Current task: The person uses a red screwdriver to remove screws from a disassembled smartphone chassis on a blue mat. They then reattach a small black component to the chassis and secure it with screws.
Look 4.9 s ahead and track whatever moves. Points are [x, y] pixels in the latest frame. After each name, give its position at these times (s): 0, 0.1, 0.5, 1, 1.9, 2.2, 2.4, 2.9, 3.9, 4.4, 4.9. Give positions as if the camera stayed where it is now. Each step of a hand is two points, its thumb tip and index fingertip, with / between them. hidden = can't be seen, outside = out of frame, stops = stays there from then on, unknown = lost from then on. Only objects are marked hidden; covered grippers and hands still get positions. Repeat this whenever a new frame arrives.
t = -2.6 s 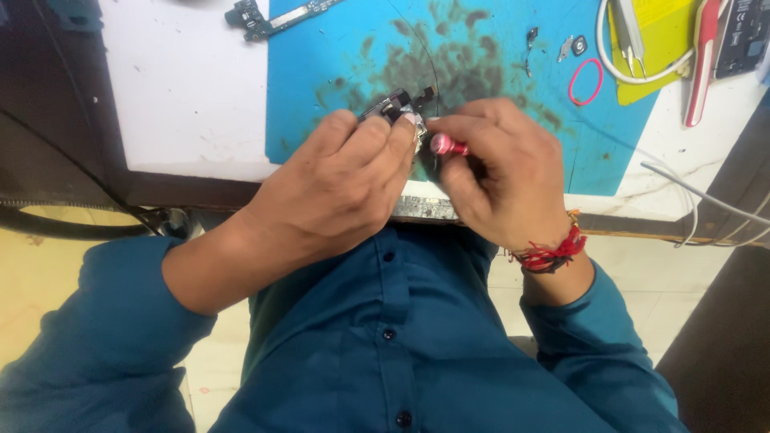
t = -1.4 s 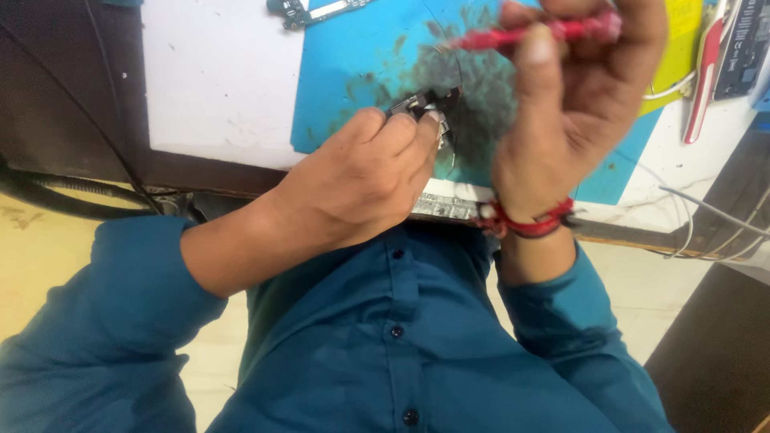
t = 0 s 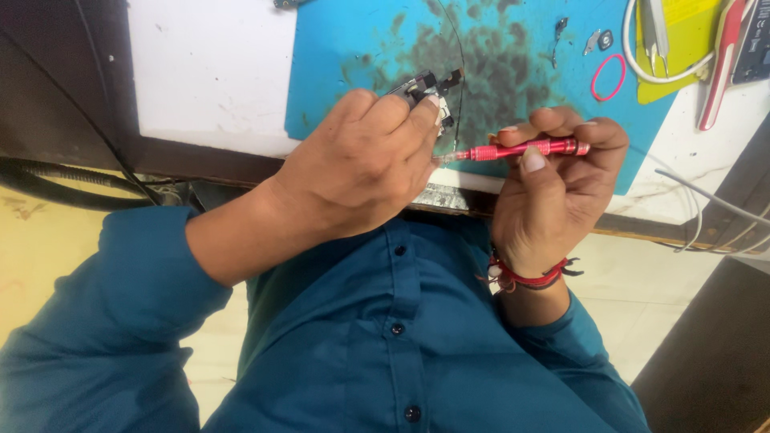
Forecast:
red precision screwdriver: [515, 150] [514, 151] [518, 158] [509, 168] [512, 174] [556, 148] [536, 131] [527, 128] [520, 126] [511, 133] [496, 124]
left hand: [430, 153]/[425, 124] [422, 154]/[423, 119] [437, 177]/[425, 123] [424, 150]/[428, 115] [431, 161]/[430, 111] [434, 181]/[419, 125] [433, 181]/[420, 122] [434, 175]/[420, 112] [430, 172]/[413, 111] [428, 173]/[410, 114] [428, 163]/[420, 116]
right hand: [533, 150]/[578, 136] [530, 151]/[576, 135] [537, 159]/[590, 144] [529, 169]/[581, 170] [524, 178]/[583, 169] [558, 155]/[640, 152] [537, 142]/[625, 127] [532, 142]/[619, 121] [523, 139]/[606, 118] [514, 144]/[584, 131] [498, 142]/[546, 121]

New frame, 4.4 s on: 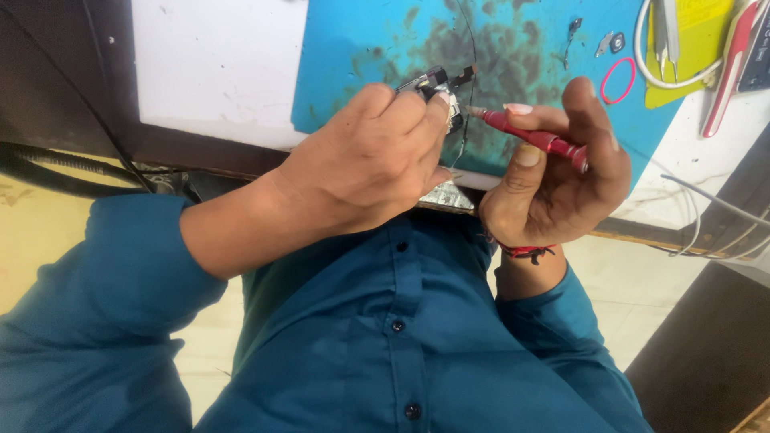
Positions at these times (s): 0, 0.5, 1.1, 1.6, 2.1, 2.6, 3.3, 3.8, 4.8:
red precision screwdriver: [527, 133] [515, 124] [552, 121] [552, 129] [547, 135] [547, 137] [552, 135] [549, 138] [567, 128]
left hand: [440, 172]/[424, 110] [441, 161]/[435, 113] [449, 170]/[452, 103] [465, 162]/[456, 111] [450, 147]/[451, 114] [453, 154]/[451, 117] [448, 138]/[447, 117] [445, 134]/[445, 115] [454, 164]/[443, 112]
right hand: [528, 144]/[605, 133] [514, 142]/[570, 122] [558, 137]/[643, 123] [574, 131]/[659, 100] [565, 136]/[648, 107] [562, 139]/[641, 109] [570, 137]/[652, 107] [558, 139]/[636, 115] [565, 138]/[656, 131]

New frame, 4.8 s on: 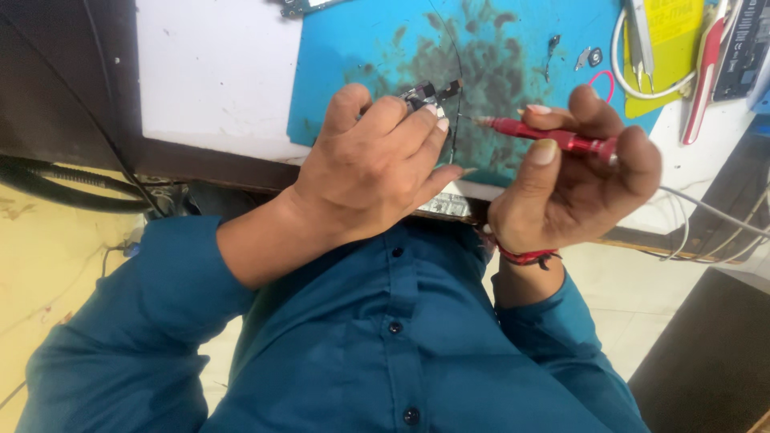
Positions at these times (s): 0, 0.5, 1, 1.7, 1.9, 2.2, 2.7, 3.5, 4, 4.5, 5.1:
red precision screwdriver: [546, 136] [521, 132] [516, 131] [524, 134] [538, 115] [538, 108] [539, 108] [506, 124] [507, 116] [483, 120] [498, 113]
right hand: [545, 146]/[625, 138] [517, 144]/[595, 129] [510, 146]/[588, 128] [524, 141]/[614, 127] [542, 121]/[632, 100] [545, 110]/[632, 85] [544, 113]/[628, 89] [480, 132]/[508, 109] [476, 129]/[532, 127] [472, 131]/[520, 119] [480, 125]/[527, 107]

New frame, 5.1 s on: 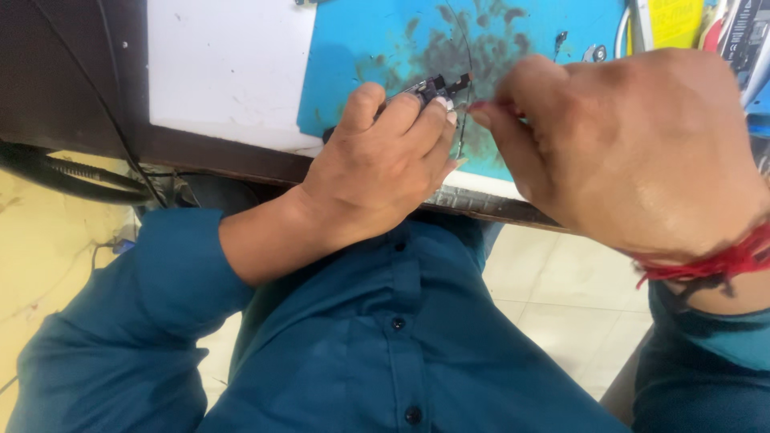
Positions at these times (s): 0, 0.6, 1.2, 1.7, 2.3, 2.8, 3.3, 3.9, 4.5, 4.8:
red precision screwdriver: [511, 111] [524, 105] [634, 81] [602, 115] [618, 123] [506, 172] [545, 124] [497, 50] [499, 39] [501, 50]
smartphone chassis with silver backplate: [405, 112] [405, 112] [405, 112] [413, 125] [404, 129] [420, 136] [480, 135] [459, 116] stops
left hand: [448, 155]/[442, 113] [445, 151]/[440, 113] [446, 153]/[457, 124] [445, 148]/[440, 74] [421, 172]/[403, 111] [421, 201]/[390, 155] [439, 233]/[406, 204] [354, 78]/[350, 33] [390, 76]/[387, 43] [400, 84]/[403, 69]
right hand: [494, 121]/[538, 105] [499, 113]/[541, 104] [582, 69]/[630, 60] [587, 116]/[567, 114] [676, 115]/[660, 94] [491, 168]/[479, 167] [508, 134]/[510, 132] [491, 51]/outside [525, 33]/outside [529, 42]/outside

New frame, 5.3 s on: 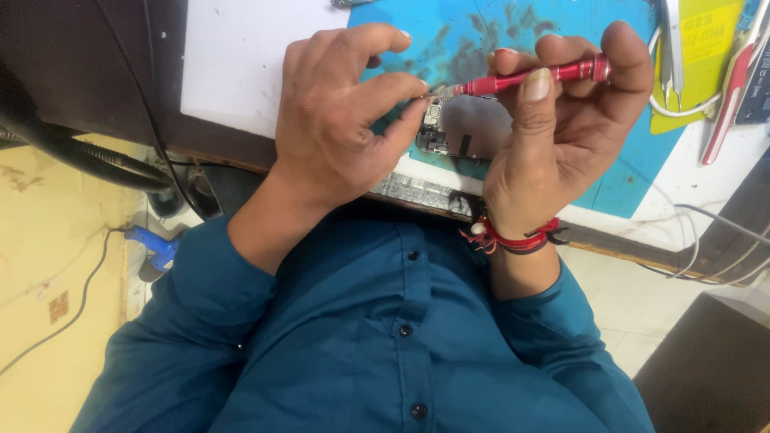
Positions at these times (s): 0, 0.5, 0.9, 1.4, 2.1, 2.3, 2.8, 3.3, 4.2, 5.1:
red precision screwdriver: [517, 81] [513, 98] [506, 104] [496, 108] [491, 128] [489, 135] [487, 131] [478, 131] [506, 147] [613, 200]
smartphone chassis with silver backplate: [473, 126] [473, 126] [473, 126] [473, 126] [473, 126] [473, 126] [473, 126] [473, 126] [470, 134] [490, 185]
left hand: [414, 103]/[410, 96] [417, 107]/[413, 95] [433, 153]/[426, 82] [432, 159]/[421, 92] [429, 176]/[417, 109] [427, 175]/[411, 117] [429, 175]/[411, 120] [432, 173]/[415, 118] [399, 195]/[391, 148] [498, 192]/[524, 165]
right hand: [538, 82]/[608, 43] [516, 107]/[589, 78] [507, 114]/[571, 81] [497, 116]/[551, 82] [460, 136]/[499, 127] [461, 148]/[500, 130] [462, 134]/[503, 124] [461, 144]/[488, 119] [484, 178]/[501, 122] [534, 197]/[550, 178]

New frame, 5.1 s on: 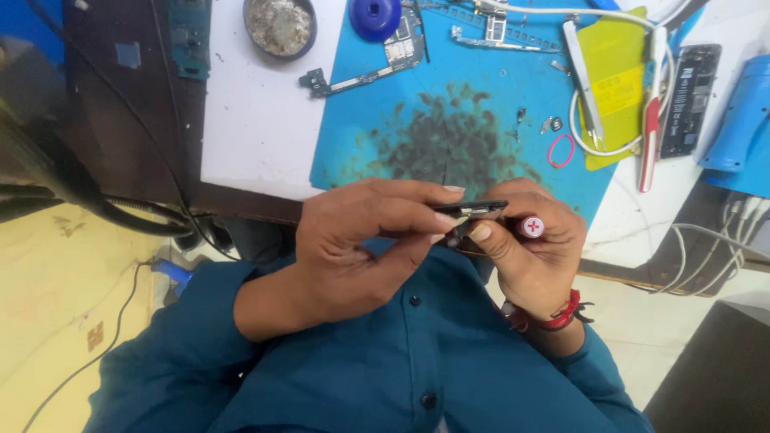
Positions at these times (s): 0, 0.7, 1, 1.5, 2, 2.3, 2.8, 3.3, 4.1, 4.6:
red precision screwdriver: [528, 229] [515, 225] [511, 221] [479, 221] [488, 201] [498, 196] [499, 187] [484, 200] [459, 224] [487, 215]
smartphone chassis with silver backplate: [463, 212] [455, 213] [453, 213] [413, 200] [429, 199] [436, 192] [428, 183] [416, 165] [388, 193] [401, 209]
left hand: [429, 230]/[438, 213] [427, 232]/[435, 220] [433, 233]/[439, 225] [420, 195]/[423, 185] [422, 208]/[440, 186] [422, 204]/[441, 190] [416, 194]/[434, 175] [404, 182]/[420, 161] [392, 200]/[396, 177] [349, 185]/[370, 154]
right hand: [471, 228]/[483, 213] [458, 230]/[468, 213] [458, 229]/[465, 215] [431, 219]/[438, 213] [457, 198]/[452, 182] [474, 189]/[463, 174] [472, 183]/[460, 168] [444, 203]/[449, 199] [423, 229]/[433, 221] [446, 219]/[453, 199]

